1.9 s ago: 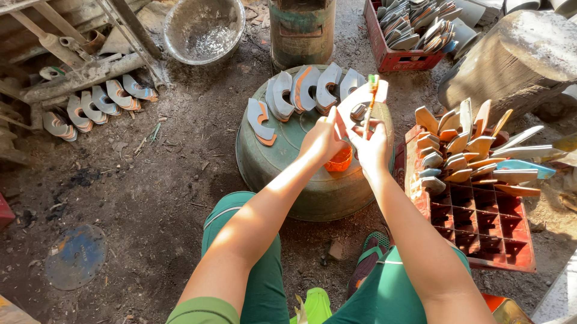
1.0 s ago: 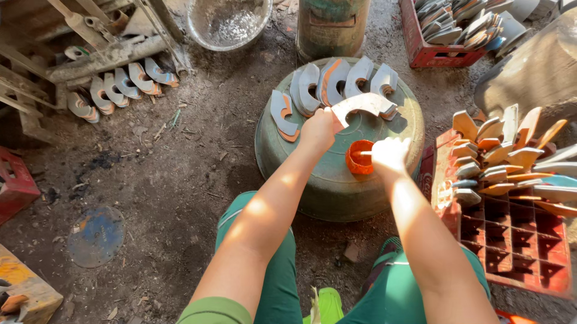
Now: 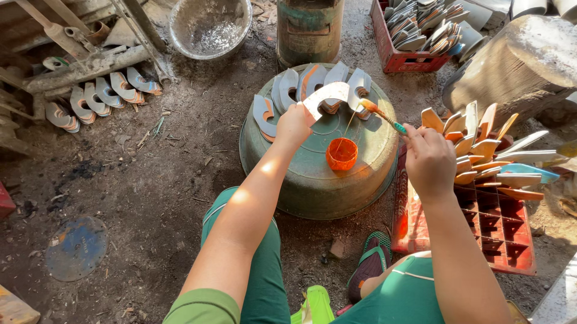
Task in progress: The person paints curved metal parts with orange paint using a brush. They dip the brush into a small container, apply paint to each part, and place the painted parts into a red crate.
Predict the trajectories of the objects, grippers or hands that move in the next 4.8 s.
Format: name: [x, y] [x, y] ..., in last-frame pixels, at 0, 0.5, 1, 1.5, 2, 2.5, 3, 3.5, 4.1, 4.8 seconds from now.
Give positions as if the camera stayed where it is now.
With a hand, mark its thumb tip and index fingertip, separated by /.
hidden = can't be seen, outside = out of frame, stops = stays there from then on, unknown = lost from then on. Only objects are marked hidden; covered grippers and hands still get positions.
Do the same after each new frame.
curved flat metal part: [326, 94] [335, 97] [336, 98] [361, 101] [359, 100] [355, 102] [348, 100] [329, 97] [334, 103] [326, 96]
green toothbrush: [386, 118] [366, 144] [375, 132] [363, 129] [380, 116] [386, 116] [372, 132] [366, 132] [345, 149] [375, 140]
left hand: [310, 132]/[302, 113] [310, 128]/[306, 117] [314, 130]/[311, 116] [331, 128]/[331, 114] [329, 129]/[331, 109] [327, 132]/[328, 114] [317, 131]/[320, 113] [304, 129]/[301, 109] [311, 132]/[308, 115] [306, 127]/[302, 110]
right hand: [405, 142]/[406, 130] [384, 153]/[379, 143] [386, 148]/[389, 141] [375, 141]/[379, 136] [383, 133]/[385, 131] [393, 129]/[395, 128] [382, 142]/[382, 146] [380, 148]/[379, 152] [358, 149]/[360, 148] [394, 149]/[391, 149]

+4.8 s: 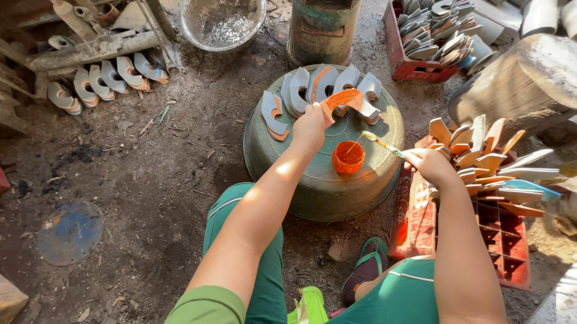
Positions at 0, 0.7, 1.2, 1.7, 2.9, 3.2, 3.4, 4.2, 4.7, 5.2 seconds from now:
curved flat metal part: [341, 98] [342, 91] [344, 94] [354, 101] [354, 103] [354, 101] [357, 102] [352, 95] [351, 98] [354, 103]
green toothbrush: [386, 146] [409, 129] [378, 149] [398, 125] [373, 126] [368, 124] [390, 117] [382, 118] [379, 121] [366, 127]
left hand: [318, 127]/[316, 111] [318, 121]/[316, 100] [321, 124]/[317, 106] [329, 132]/[327, 113] [332, 138]/[331, 119] [332, 137]/[330, 118] [332, 141]/[332, 122] [339, 138]/[328, 123] [334, 137]/[326, 122] [335, 140]/[332, 122]
right hand: [405, 155]/[402, 156] [426, 142]/[429, 131] [395, 160]/[395, 159] [406, 145]/[407, 138] [384, 141]/[388, 137] [380, 139]/[385, 136] [387, 135]/[392, 133] [382, 138]/[387, 135] [383, 137]/[387, 135] [371, 139]/[376, 136]

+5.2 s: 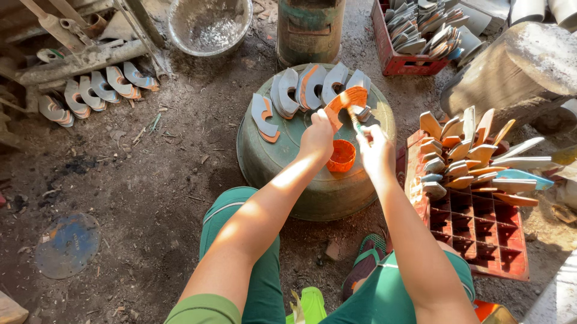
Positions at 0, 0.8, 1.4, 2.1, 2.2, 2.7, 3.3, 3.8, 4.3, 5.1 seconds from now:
curved flat metal part: [343, 100] [345, 102] [344, 104] [349, 104] [348, 107] [357, 111] [349, 99] [344, 101] [356, 102] [372, 167]
green toothbrush: [355, 123] [362, 122] [341, 131] [381, 123] [388, 111] [412, 104] [357, 125] [344, 135] [406, 106] [381, 117]
left hand: [326, 138]/[321, 120] [320, 132]/[320, 116] [322, 126]/[320, 116] [327, 135]/[323, 129] [333, 139]/[321, 138] [328, 140]/[336, 132] [328, 127]/[324, 118] [324, 121]/[323, 114] [332, 138]/[325, 111] [350, 143]/[367, 137]
right hand: [361, 135]/[366, 131] [368, 133]/[371, 127] [354, 143]/[356, 138] [388, 130]/[390, 128] [395, 129]/[394, 127] [417, 118]/[410, 117] [363, 139]/[367, 136] [354, 147]/[357, 142] [392, 122]/[398, 126] [377, 147]/[367, 134]

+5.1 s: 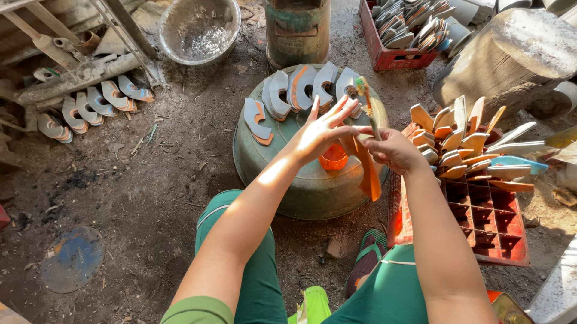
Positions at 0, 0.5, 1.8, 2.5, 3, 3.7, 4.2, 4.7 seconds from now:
curved flat metal part: [364, 162] [354, 156] [328, 110] [320, 125] [322, 122] [336, 123] [338, 125] [315, 125]
green toothbrush: [371, 112] [358, 117] [354, 117] [345, 142] [371, 145] [354, 145] [356, 134] [348, 130]
left hand: [341, 140]/[357, 133] [330, 125]/[346, 103] [316, 141]/[314, 136] [299, 135]/[301, 137] [302, 133]/[304, 135] [313, 135]/[316, 136] [316, 138]/[318, 139] [299, 137]/[299, 136]
right hand: [367, 142]/[358, 129] [357, 142]/[349, 128] [356, 124]/[363, 130] [363, 142]/[363, 147] [388, 153]/[383, 154] [370, 151]/[374, 146] [365, 147]/[367, 144] [364, 137]/[364, 141]

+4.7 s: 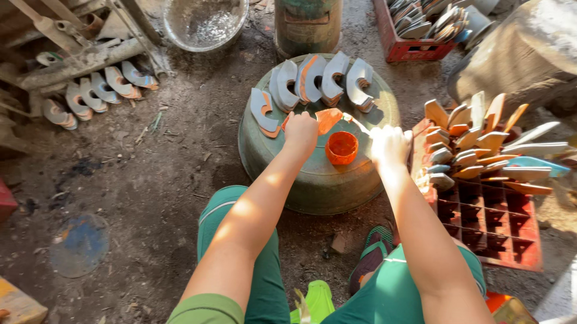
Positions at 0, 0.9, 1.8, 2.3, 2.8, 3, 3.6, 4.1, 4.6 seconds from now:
curved flat metal part: [325, 120] [327, 113] [348, 120] [349, 122] [353, 126] [350, 131] [352, 124] [339, 114] [336, 110]
green toothbrush: [360, 126] [378, 143] [364, 137] [369, 130] [366, 136] [373, 136] [369, 137] [372, 130] [374, 125]
left hand: [309, 131]/[309, 130] [306, 128]/[308, 128] [326, 130]/[327, 132] [326, 132]/[327, 134] [324, 135]/[326, 136] [324, 136]/[328, 136] [324, 138]/[326, 135] [317, 131]/[319, 131] [316, 127]/[317, 127]
right hand: [377, 134]/[376, 138] [396, 149]/[393, 151] [380, 146]/[382, 142] [379, 141]/[382, 136] [385, 142]/[385, 137] [385, 142]/[386, 138] [382, 144]/[385, 139] [380, 145]/[383, 144] [385, 140]/[382, 137]

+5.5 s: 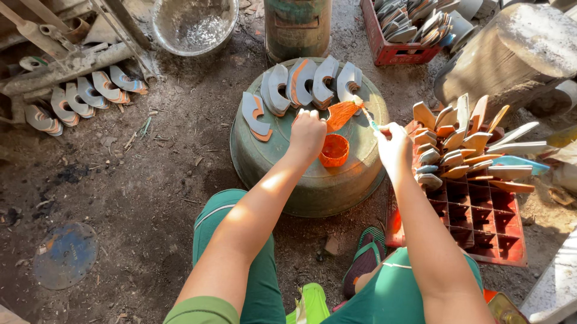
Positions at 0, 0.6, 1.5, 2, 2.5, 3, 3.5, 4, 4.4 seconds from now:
curved flat metal part: [341, 114] [330, 113] [312, 118] [299, 149] [304, 150] [309, 148] [318, 152] [320, 152] [324, 153]
green toothbrush: [371, 121] [357, 123] [355, 117] [345, 142] [357, 135] [366, 136] [350, 147] [359, 139] [351, 141]
left hand: [319, 127]/[319, 126] [312, 132]/[312, 130] [298, 145]/[294, 133] [287, 151]/[303, 148] [290, 152]/[307, 150] [296, 149]/[312, 146] [304, 151]/[322, 149] [304, 151]/[321, 152] [309, 152]/[325, 153]
right hand: [372, 135]/[376, 133] [363, 137]/[368, 134] [364, 131]/[366, 128] [356, 138]/[357, 139] [376, 140]/[375, 139] [382, 149]/[377, 147] [362, 152]/[363, 147] [368, 152]/[370, 147] [364, 153]/[362, 147]

